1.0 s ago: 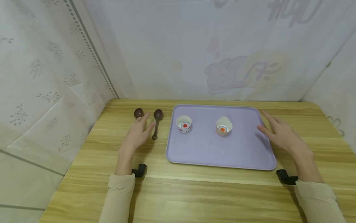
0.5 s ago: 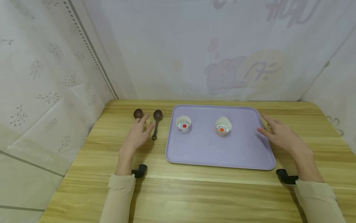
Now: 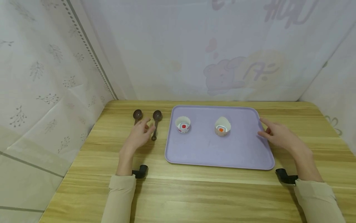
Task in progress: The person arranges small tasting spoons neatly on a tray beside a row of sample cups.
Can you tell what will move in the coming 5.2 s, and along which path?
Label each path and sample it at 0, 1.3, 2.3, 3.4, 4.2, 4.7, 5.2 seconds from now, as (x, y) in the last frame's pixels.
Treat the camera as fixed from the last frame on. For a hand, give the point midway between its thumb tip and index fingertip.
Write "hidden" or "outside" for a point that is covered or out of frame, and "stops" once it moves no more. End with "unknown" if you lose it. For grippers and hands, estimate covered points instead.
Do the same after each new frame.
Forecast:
brown plastic spoon: (156, 122) (156, 122) (156, 122) (157, 121) (156, 117) (157, 115) (158, 114)

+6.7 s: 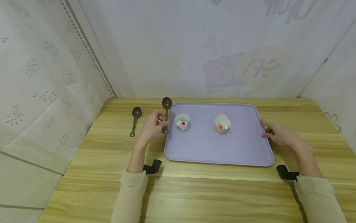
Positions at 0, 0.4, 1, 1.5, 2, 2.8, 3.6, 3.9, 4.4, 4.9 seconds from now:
brown plastic spoon: (166, 111) (170, 111) (174, 112) (178, 112) (181, 113) (186, 114) (190, 116) (191, 117) (194, 117) (195, 118)
left hand: (163, 120) (165, 120) (170, 121) (174, 122) (177, 122) (183, 123) (186, 125) (187, 125) (190, 126) (192, 126)

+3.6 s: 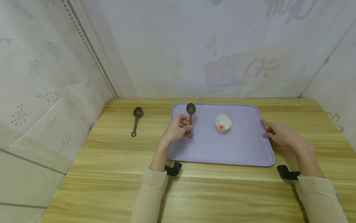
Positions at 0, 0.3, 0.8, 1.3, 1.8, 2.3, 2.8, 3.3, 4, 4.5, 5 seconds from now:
brown plastic spoon: (191, 116) (191, 116) (194, 117) (196, 118) (199, 119) (202, 120) (202, 121) (202, 122) stops
left hand: (187, 125) (187, 125) (191, 125) (192, 126) (195, 126) (197, 128) (198, 128) (198, 129) (198, 130) stops

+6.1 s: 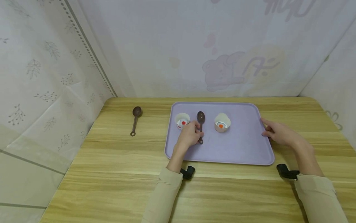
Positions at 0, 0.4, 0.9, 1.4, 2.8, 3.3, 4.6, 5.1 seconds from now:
left hand: (198, 132) (197, 133) (196, 133) (196, 133) (197, 129) (197, 126) (196, 124) (193, 123)

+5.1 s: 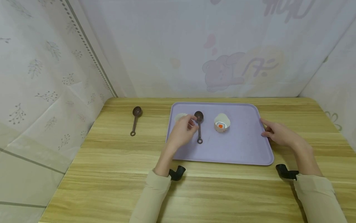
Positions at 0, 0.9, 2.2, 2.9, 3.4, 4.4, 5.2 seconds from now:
left hand: (193, 123) (190, 121) (178, 121) (172, 121) (169, 120) (158, 117) (150, 116)

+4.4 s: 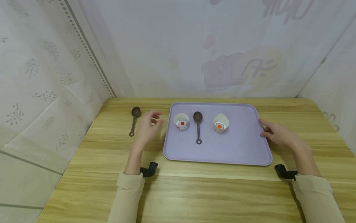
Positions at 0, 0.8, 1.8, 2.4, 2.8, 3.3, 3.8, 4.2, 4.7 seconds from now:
left hand: (157, 118) (149, 117) (140, 117) (133, 118) (130, 119) (128, 120) (127, 123) (126, 125) (127, 126)

